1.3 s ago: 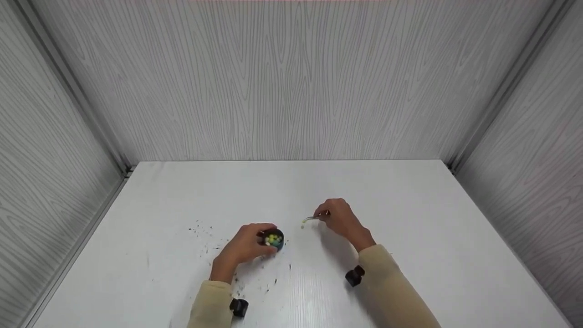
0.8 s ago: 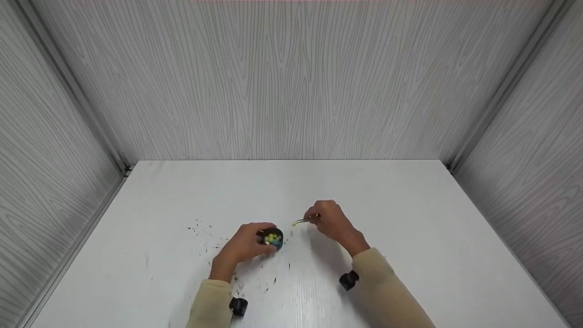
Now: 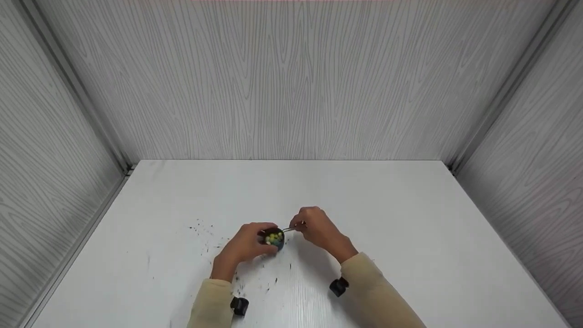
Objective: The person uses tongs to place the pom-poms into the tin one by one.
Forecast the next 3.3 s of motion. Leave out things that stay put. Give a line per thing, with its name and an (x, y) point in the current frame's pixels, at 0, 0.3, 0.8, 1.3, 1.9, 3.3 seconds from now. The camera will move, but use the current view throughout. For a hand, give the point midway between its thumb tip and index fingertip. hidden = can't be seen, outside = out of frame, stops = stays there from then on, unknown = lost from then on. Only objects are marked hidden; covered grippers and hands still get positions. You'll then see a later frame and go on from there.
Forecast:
small metal tongs: (290, 229) (288, 232) (288, 231) (313, 217) (344, 207) (347, 213)
right hand: (289, 223) (285, 225) (286, 224) (313, 213) (343, 205) (347, 209)

